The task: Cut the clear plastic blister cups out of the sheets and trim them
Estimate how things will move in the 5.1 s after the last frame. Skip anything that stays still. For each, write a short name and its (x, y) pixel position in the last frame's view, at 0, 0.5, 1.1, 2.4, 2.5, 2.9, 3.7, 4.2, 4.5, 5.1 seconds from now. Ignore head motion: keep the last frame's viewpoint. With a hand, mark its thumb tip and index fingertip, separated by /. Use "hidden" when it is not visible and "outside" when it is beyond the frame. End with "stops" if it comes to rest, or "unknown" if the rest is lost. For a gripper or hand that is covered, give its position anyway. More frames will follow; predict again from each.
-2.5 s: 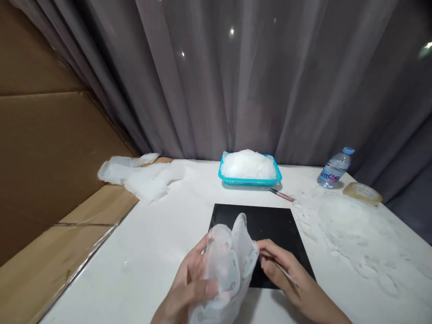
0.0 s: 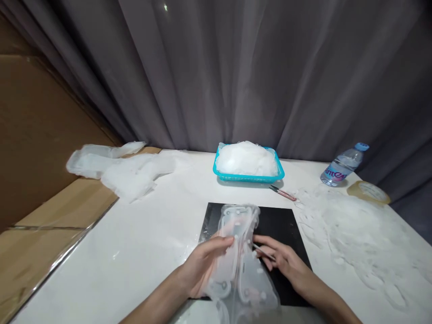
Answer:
clear plastic blister sheet: (238, 265) (258, 266) (247, 273) stops
white craft knife: (264, 253) (297, 234) (277, 238) (289, 239) (291, 238) (291, 242) (287, 256) (302, 197) (305, 193) (314, 196)
clear plastic blister cup: hidden hidden hidden hidden hidden hidden hidden (266, 192) (265, 195) (250, 212)
left hand: (234, 240)/(247, 230) (246, 265)/(246, 231) (233, 266)/(232, 220) (261, 244)/(258, 228) (262, 243)/(259, 225) (263, 245)/(261, 227) (261, 243)/(255, 212) (260, 243)/(253, 208) (260, 245)/(256, 212) (257, 211)/(248, 211)
right hand: (275, 255)/(249, 240) (279, 233)/(273, 220) (271, 237)/(271, 237) (266, 238)/(267, 238) (266, 238)/(266, 240) (266, 240)/(265, 242) (264, 241)/(255, 234) (280, 186)/(275, 188) (278, 190)/(273, 192) (281, 191)/(271, 193)

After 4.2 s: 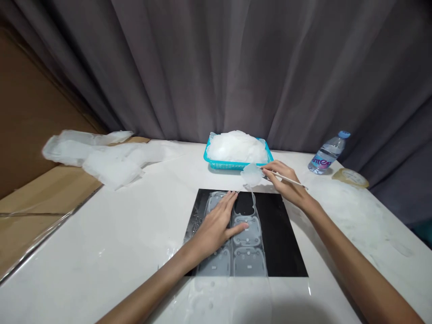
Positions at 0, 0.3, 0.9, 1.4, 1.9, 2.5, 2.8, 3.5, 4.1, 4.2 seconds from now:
white craft knife: (286, 178) (288, 174) (296, 174) (267, 199) (261, 204) (259, 216) (263, 204) (272, 197) stops
clear plastic blister cup: (252, 176) (252, 178) (237, 194) (229, 194) (227, 199) (224, 204) (219, 189) (235, 199) stops
left hand: (246, 225)/(241, 193) (247, 225)/(244, 196) (243, 192)/(236, 194) (239, 195)/(230, 186) (238, 195)/(229, 199) (233, 192)/(227, 197) (221, 177)/(219, 181) (232, 182)/(242, 188) (222, 177)/(243, 188) (220, 177)/(242, 187)
right hand: (265, 168)/(262, 172) (264, 172)/(260, 175) (265, 170)/(257, 175) (241, 199)/(246, 203) (238, 200)/(242, 205) (238, 202)/(240, 209) (247, 196)/(246, 199) (245, 191)/(247, 196) stops

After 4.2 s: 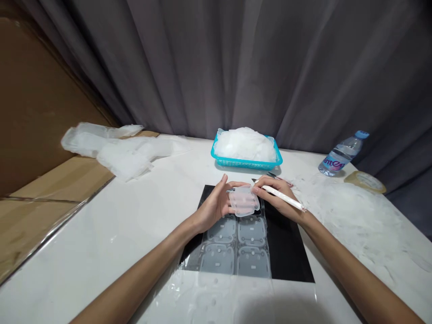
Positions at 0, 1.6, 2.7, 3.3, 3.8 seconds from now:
white craft knife: (281, 196) (256, 205) (250, 214) (247, 219) (250, 230)
right hand: (253, 190)/(254, 196) (241, 192)/(240, 196) (230, 218)/(231, 220) (227, 219)/(228, 219) (229, 218)/(230, 223)

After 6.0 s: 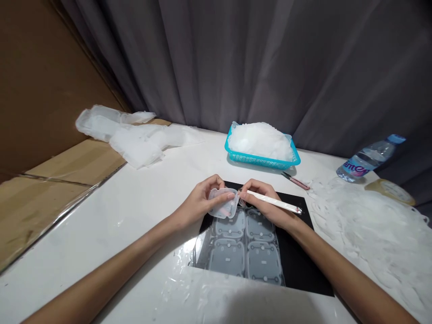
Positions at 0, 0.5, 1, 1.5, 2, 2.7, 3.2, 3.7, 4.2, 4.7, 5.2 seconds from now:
white craft knife: (272, 201) (266, 205) (264, 204) (265, 208) (265, 210) (279, 196) (280, 202) (283, 202) (285, 204) (290, 214) (295, 220)
clear plastic blister cup: (223, 202) (222, 202) (224, 207) (224, 202) (223, 202) (225, 205) (227, 207) (227, 208) (227, 211) (241, 216) (245, 213)
left hand: (235, 194)/(222, 195) (231, 194)/(225, 189) (235, 195)/(231, 194) (235, 209)/(229, 181) (231, 210)/(227, 184) (233, 212)/(233, 186) (236, 211)/(234, 187) (236, 209)/(236, 193) (237, 204)/(238, 196) (239, 206)/(240, 205) (239, 216)/(240, 216)
right hand: (240, 194)/(244, 198) (237, 199)/(241, 205) (236, 203)/(236, 202) (237, 208)/(240, 209) (239, 207)/(242, 208) (251, 199)/(245, 189) (245, 198)/(246, 205) (246, 198)/(248, 208) (246, 203)/(247, 207) (246, 206)/(247, 207) (249, 209)/(246, 208)

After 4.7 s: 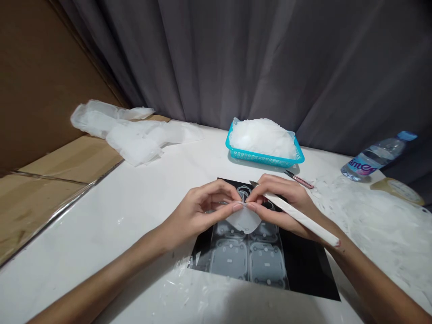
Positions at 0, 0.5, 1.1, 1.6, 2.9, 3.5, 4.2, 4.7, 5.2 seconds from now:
white craft knife: (298, 217) (305, 224) (307, 191) (271, 215) stops
pink-handled metal trimming tool: (300, 179) (300, 179) hidden hidden (282, 195) (266, 204) stops
clear plastic blister cup: (243, 217) (247, 214) (239, 210) (238, 207) (237, 212) (236, 220) stops
left hand: (242, 207)/(242, 205) (242, 218)/(243, 217) (243, 213)/(243, 212) (244, 222)/(249, 218) (242, 207)/(245, 208) (242, 211)/(243, 211) (244, 214)/(245, 211) stops
right hand: (249, 207)/(249, 208) (252, 210)/(248, 209) (266, 181)/(264, 182) (274, 186)/(265, 183) (271, 208)/(265, 205) (266, 213)/(249, 198) stops

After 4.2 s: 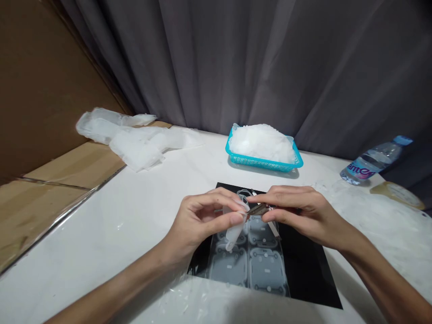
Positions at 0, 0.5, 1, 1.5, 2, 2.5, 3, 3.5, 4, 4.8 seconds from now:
pink-handled metal trimming tool: (263, 208) (263, 209) (264, 210) (264, 211) (265, 209) (275, 205) (267, 205) (265, 204) (279, 184) (314, 179)
clear plastic blister cup: (235, 225) (235, 224) (235, 223) (235, 223) (236, 223) (232, 209) (228, 208) (229, 212) (228, 218) (230, 212)
left hand: (243, 219)/(244, 215) (244, 218)/(245, 217) (244, 220)/(245, 217) (244, 219)/(246, 218) (244, 218)/(246, 217) (242, 219)/(248, 215) (235, 222)/(247, 215) (234, 223)/(249, 221) (240, 225)/(247, 228) (240, 218)/(244, 207)
right hand: (265, 218)/(248, 200) (265, 219)/(247, 200) (266, 220)/(248, 202) (265, 220)/(247, 204) (266, 217)/(248, 202) (257, 222)/(256, 213) (249, 218)/(252, 220) (249, 215)/(254, 222) (265, 192)/(270, 200) (296, 187)/(309, 194)

